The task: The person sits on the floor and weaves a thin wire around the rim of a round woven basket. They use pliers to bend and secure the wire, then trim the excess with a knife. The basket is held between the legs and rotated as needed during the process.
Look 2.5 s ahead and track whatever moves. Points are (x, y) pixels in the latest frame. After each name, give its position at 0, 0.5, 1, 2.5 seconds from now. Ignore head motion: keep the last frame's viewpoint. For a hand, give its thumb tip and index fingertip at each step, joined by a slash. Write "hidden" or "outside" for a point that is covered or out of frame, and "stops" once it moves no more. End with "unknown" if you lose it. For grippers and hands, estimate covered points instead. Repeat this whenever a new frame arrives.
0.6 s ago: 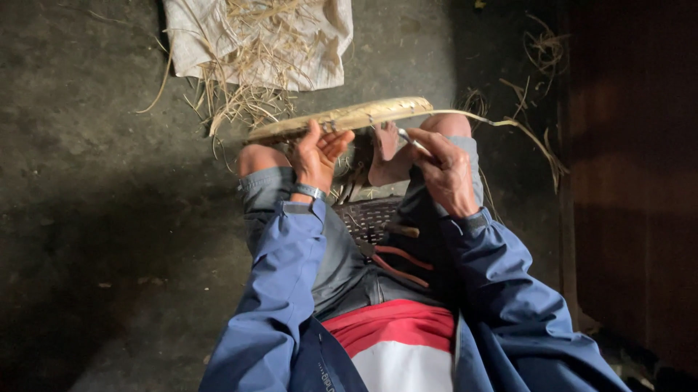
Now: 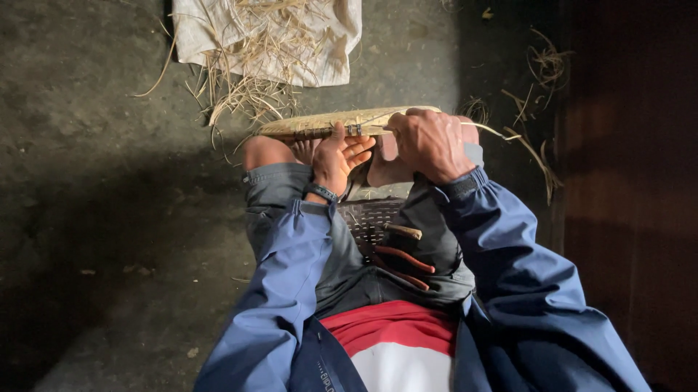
thin pale binding strip: (489, 130) (493, 130) (491, 129) (474, 131)
left hand: (338, 122)/(353, 136) (342, 123)/(362, 133) (346, 124)/(362, 135) (353, 125)/(361, 138)
right hand: (399, 133)/(405, 138) (405, 128)/(409, 134) (403, 129)/(401, 131) (373, 145)/(376, 142)

